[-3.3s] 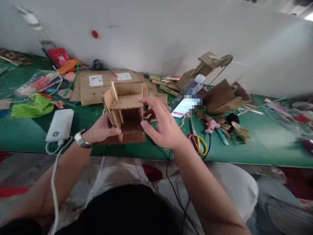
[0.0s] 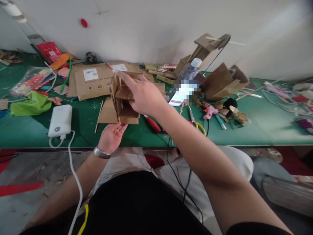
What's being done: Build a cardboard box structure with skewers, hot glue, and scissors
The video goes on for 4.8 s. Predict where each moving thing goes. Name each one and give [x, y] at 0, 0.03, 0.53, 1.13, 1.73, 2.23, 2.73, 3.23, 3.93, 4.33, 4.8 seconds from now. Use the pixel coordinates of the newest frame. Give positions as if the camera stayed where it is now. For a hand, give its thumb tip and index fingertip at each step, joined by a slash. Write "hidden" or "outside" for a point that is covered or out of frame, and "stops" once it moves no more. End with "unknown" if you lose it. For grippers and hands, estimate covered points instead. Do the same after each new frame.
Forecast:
three-sided cardboard corner frame: [116, 102] [116, 102] [116, 103] [117, 102] [126, 109] [127, 113] [126, 107] [127, 105] [131, 110] [129, 108] [128, 111]
small cardboard box with wooden peg: [126, 99] [126, 98] [126, 99] [141, 97] [157, 130] [156, 143] [157, 143] [149, 142] [153, 145] [154, 139] [154, 139]
left hand: [121, 122]/[116, 123] [121, 122]/[116, 123] [121, 123]/[117, 124] [117, 120]/[112, 118] unknown
right hand: [132, 99]/[117, 72] [132, 99]/[117, 72] [131, 99]/[116, 73] [143, 86]/[147, 60] [169, 113]/[170, 115] [170, 128]/[171, 136] [176, 129]/[172, 132] [175, 134]/[170, 136] [173, 129]/[171, 141] [174, 122]/[170, 132] [171, 120]/[170, 129]

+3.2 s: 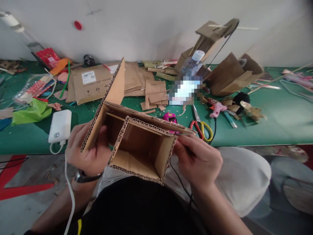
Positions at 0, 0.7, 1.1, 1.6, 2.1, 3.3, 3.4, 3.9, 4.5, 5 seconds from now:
three-sided cardboard corner frame: [117, 110] [121, 116] [118, 114] [119, 117] [123, 117] [120, 110] [113, 108] [117, 108] stops
small cardboard box with wooden peg: [143, 149] [148, 154] [147, 147] [148, 146] [151, 146] [131, 139] [129, 128] [127, 113] [127, 116] [126, 116]
long wooden skewer: [94, 115] [94, 115] [94, 115] [94, 115] [94, 115] [94, 115] [94, 115] [94, 115] [93, 122] [90, 120]
left hand: [105, 128]/[101, 123] [110, 134]/[102, 129] [110, 136]/[100, 125] [111, 137]/[106, 124] [114, 137]/[110, 123] [106, 148]/[100, 123] [107, 136]/[104, 121] [120, 139]/[125, 140] [95, 130]/[94, 131] [91, 131]/[89, 133]
right hand: [173, 139]/[168, 141] [170, 134]/[169, 146] [171, 126]/[168, 137] [168, 124]/[168, 133] [165, 128]/[166, 128] [146, 113]/[150, 118] [133, 105]/[137, 111] [122, 107]/[123, 109] [123, 111]/[125, 112] [124, 109]/[124, 108]

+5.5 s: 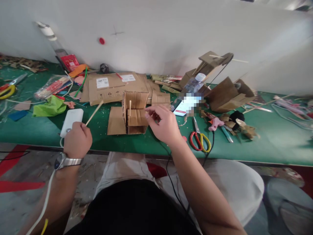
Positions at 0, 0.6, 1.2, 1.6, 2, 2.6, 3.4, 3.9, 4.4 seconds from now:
three-sided cardboard corner frame: [125, 113] [125, 113] [125, 113] [125, 113] [127, 114] [132, 112] stops
small cardboard box with wooden peg: [136, 119] [136, 119] [138, 119] [138, 120] [148, 113] [166, 127] [177, 125] [172, 128] [172, 132]
long wooden skewer: [93, 115] [155, 134] [153, 118] [152, 115] [170, 108] [195, 115] [228, 108] [239, 119] [241, 125]
left hand: [85, 126]/[84, 127] [130, 156]/[133, 156] [131, 129]/[127, 116] [135, 133]/[127, 115] [131, 128]/[127, 117] [158, 150]/[147, 122] [167, 131]/[168, 122] [164, 129]/[162, 112] [167, 138]/[165, 113]
right hand: [147, 115]/[144, 112] [137, 141]/[131, 139] [141, 128]/[143, 128] [147, 124]/[139, 121] [158, 117]/[153, 113] [177, 126]/[175, 123] [203, 122]/[202, 119] [265, 121]/[222, 120] [254, 140]/[213, 137]

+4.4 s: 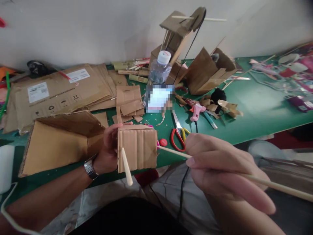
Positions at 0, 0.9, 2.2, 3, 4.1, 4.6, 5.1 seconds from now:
small cardboard box with wooden peg: [137, 149] hidden [109, 162] [108, 156] [130, 161] [118, 147] [113, 159]
long wooden skewer: [225, 171] [163, 131] [151, 213] [143, 212] [206, 133] [201, 149] [141, 189]
right hand: [254, 199]/[185, 165] [148, 148]/[145, 159] [129, 180]/[135, 194] [126, 183]/[137, 197] [135, 135]/[143, 143] [130, 160]/[133, 140] [120, 178]/[114, 157]

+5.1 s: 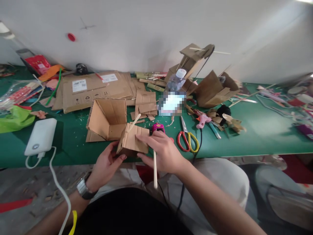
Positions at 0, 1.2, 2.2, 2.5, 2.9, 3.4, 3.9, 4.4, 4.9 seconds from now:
small cardboard box with wooden peg: [134, 140] [131, 149] [132, 149] [130, 147] [131, 148] stops
long wooden skewer: [155, 163] [151, 177] [170, 122] [172, 118] [170, 123] [174, 126] [168, 125] [142, 122] [116, 133]
left hand: [126, 153]/[122, 144] [128, 163]/[130, 140] [127, 164]/[127, 136] [126, 164]/[126, 135] [126, 166]/[126, 136] [128, 168]/[126, 138] [123, 161]/[125, 137] [124, 143]/[127, 139] [122, 141]/[124, 136]
right hand: [138, 153]/[137, 136] [136, 162]/[132, 149] [146, 135]/[144, 144] [151, 131]/[147, 140] [142, 137]/[141, 145] [143, 139]/[142, 146] [141, 139]/[141, 146] [132, 142]/[131, 144] [129, 145]/[126, 146]

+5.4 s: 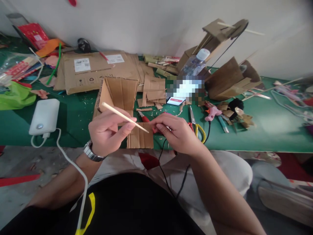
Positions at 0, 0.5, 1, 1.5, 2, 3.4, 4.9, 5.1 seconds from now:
long wooden skewer: [126, 117] [126, 119] [124, 120] [123, 120] [124, 120] [151, 107] [179, 110] [177, 112]
left hand: [134, 124]/[136, 121] [134, 125]/[136, 121] [134, 125]/[136, 121] [133, 125]/[136, 122] [133, 125]/[135, 122] [144, 163]/[145, 115] [141, 152]/[139, 122] [141, 152]/[140, 125]
right hand: [156, 124]/[148, 126] [148, 133]/[147, 135] [151, 132]/[148, 136] [149, 132]/[148, 135] [149, 132]/[148, 135] [147, 126]/[145, 130] [155, 124]/[151, 130] [153, 126]/[150, 131]

